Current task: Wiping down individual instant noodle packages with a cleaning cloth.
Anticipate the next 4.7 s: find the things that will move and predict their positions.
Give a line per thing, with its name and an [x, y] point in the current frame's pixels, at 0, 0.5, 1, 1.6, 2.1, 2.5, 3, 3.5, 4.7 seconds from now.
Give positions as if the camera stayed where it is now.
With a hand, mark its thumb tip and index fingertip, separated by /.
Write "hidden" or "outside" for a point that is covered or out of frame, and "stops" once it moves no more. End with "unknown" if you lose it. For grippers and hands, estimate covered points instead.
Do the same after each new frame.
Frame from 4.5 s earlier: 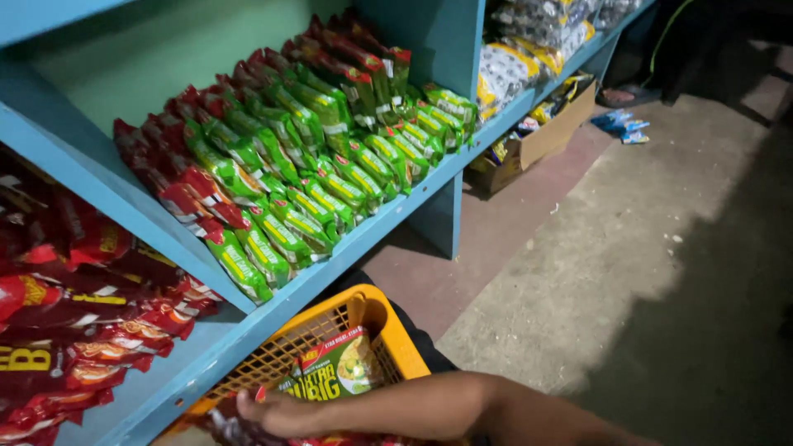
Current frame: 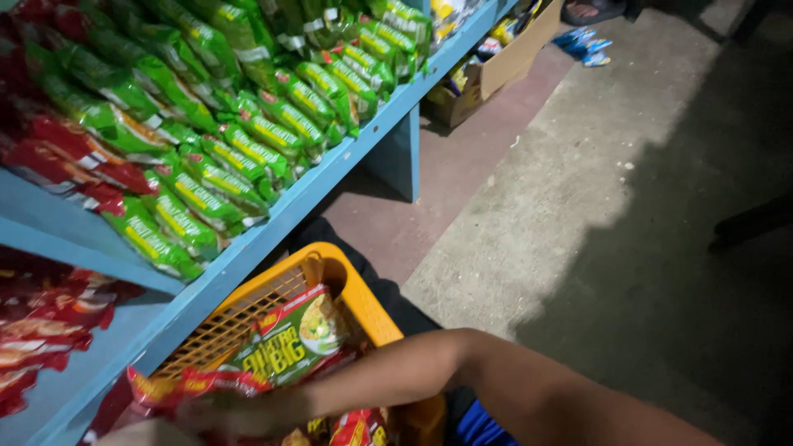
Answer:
dark red instant noodle package: [186, 390] [151, 363] [156, 396] [199, 388] [196, 420] [198, 403] [208, 414] [197, 375] outside
right hand: [187, 412]/[165, 416] [201, 358]/[191, 376] [193, 381]/[154, 380] [215, 373]/[209, 382] [198, 397]/[189, 405] [235, 357]/[216, 349] [217, 390]/[203, 382] [227, 331]/[195, 329] outside/[121, 415]

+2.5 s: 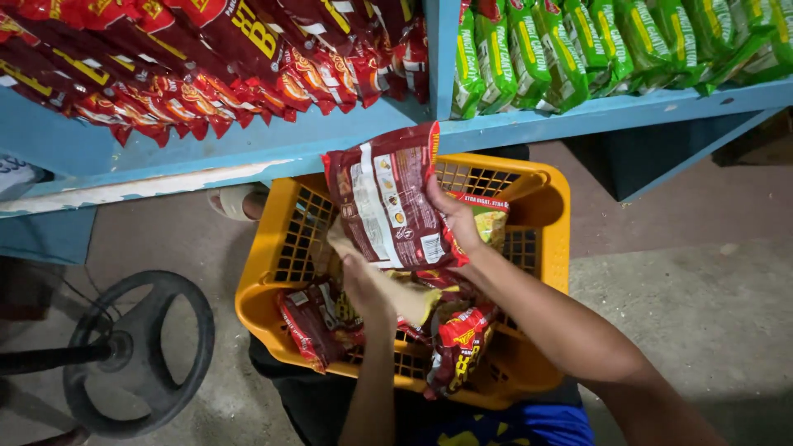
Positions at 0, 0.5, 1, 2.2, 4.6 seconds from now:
dark red instant noodle package: [390, 201] [398, 212] [419, 178] [344, 185] hidden
beige cleaning cloth: [390, 285] [333, 213] [377, 280] [388, 259] hidden
left hand: [365, 267]/[360, 248] [323, 206]/[299, 184] [366, 277]/[366, 274] [339, 241]/[351, 218] unknown
right hand: [435, 190]/[423, 175] [419, 200]/[406, 190] [467, 163]/[436, 146] [401, 218]/[373, 164] unknown

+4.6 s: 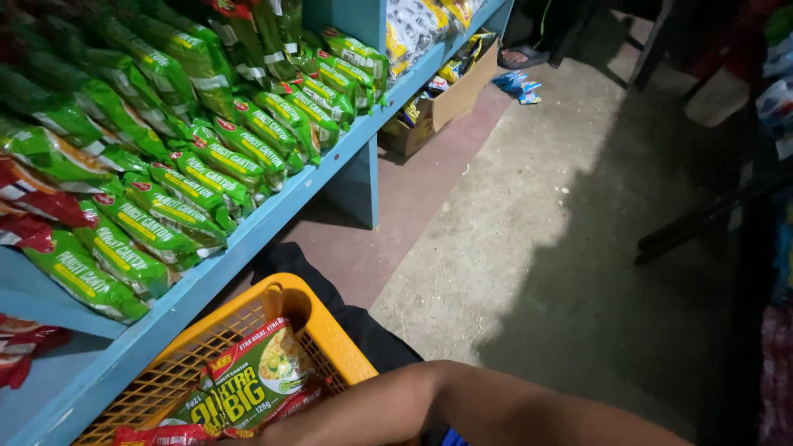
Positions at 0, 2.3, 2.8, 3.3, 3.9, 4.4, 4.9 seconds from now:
dark red instant noodle package: hidden hidden hidden [108, 435] outside outside outside

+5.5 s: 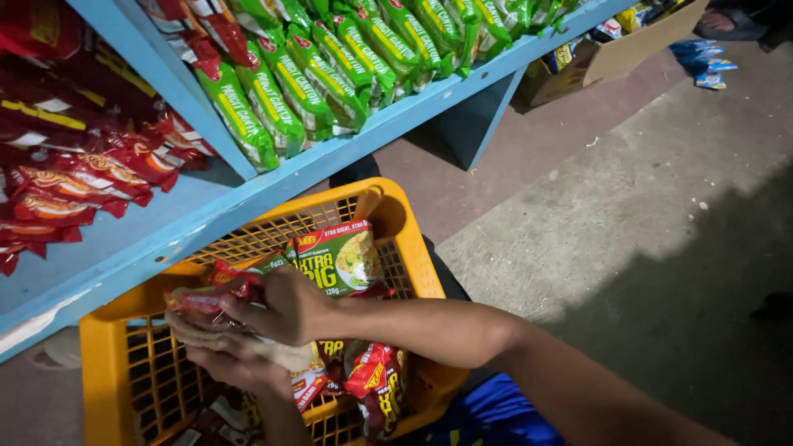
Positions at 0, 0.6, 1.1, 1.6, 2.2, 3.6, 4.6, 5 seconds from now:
dark red instant noodle package: [211, 305] [212, 304] [209, 304] [194, 305] [223, 273] [237, 271] [264, 315] [259, 292]
beige cleaning cloth: [235, 344] [239, 341] [242, 340] [232, 342] [206, 319] [208, 328] [250, 343] [213, 332]
left hand: [201, 341]/[180, 304] [219, 342]/[180, 312] [203, 343]/[175, 304] [210, 342]/[168, 316] [271, 302]/[235, 300] [322, 346]/[268, 311] [196, 308]/[215, 293] [297, 328]/[263, 310]
right hand: [232, 310]/[232, 305] [230, 307]/[231, 307] [230, 308]/[221, 305] [203, 303]/[249, 325] [244, 256]/[245, 283] [272, 239]/[278, 240] [263, 276]/[275, 299] [279, 245]/[276, 250]

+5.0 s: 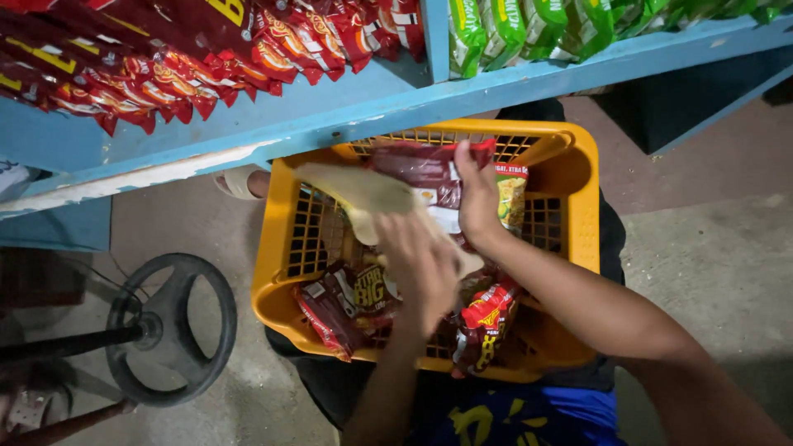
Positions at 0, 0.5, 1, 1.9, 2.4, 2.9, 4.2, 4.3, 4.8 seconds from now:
dark red instant noodle package: [424, 186] [431, 198] [434, 187] [422, 210] [368, 203] [390, 178] [424, 218] [422, 217] [410, 247]
beige cleaning cloth: [372, 204] [376, 185] [429, 258] [369, 225] [306, 256] [380, 238] [375, 229] [379, 240] [369, 278]
left hand: [440, 233]/[417, 204] [409, 166]/[410, 155] [392, 232]/[402, 216] [357, 197]/[348, 174] [315, 236]/[321, 234] [429, 260]/[411, 249] [339, 180]/[361, 173] [344, 195]/[364, 176] [365, 229]/[364, 227]
right hand: [465, 147]/[450, 154] [446, 158]/[444, 175] [479, 134]/[468, 156] [457, 168]/[452, 178] [433, 144]/[420, 148] [425, 184]/[389, 208] [447, 181]/[442, 211] [454, 176]/[448, 205] [439, 185]/[430, 200]

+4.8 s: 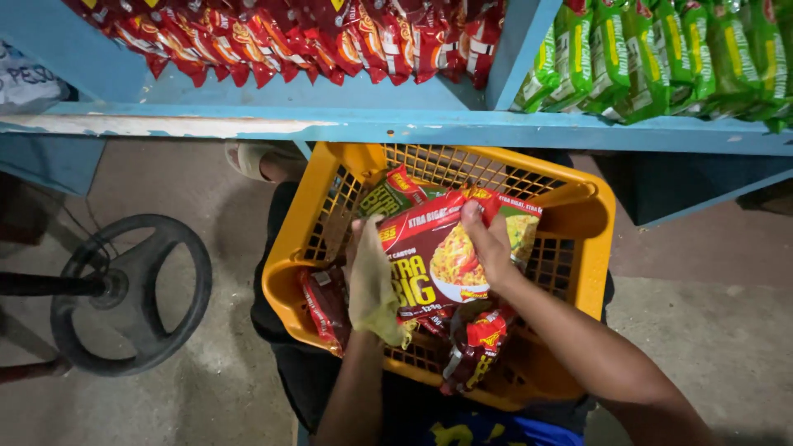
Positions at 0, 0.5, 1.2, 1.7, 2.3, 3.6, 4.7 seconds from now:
dark red instant noodle package: [431, 258] [434, 242] [424, 247] [425, 253] [427, 260] [406, 220] [422, 240]
beige cleaning cloth: [374, 282] [397, 248] [386, 247] [406, 227] [391, 271] [376, 213] [373, 234]
left hand: [380, 235]/[379, 232] [449, 271]/[425, 235] [411, 260]/[380, 228] [442, 249]/[450, 228] [363, 236]/[375, 234] [363, 195]/[377, 178] [360, 188]/[386, 188]
right hand: [472, 206]/[458, 219] [434, 224]/[447, 255] [443, 233]/[453, 246] [436, 258]/[446, 259] [450, 234]/[467, 266] [420, 231]/[400, 243] [472, 196]/[403, 228]

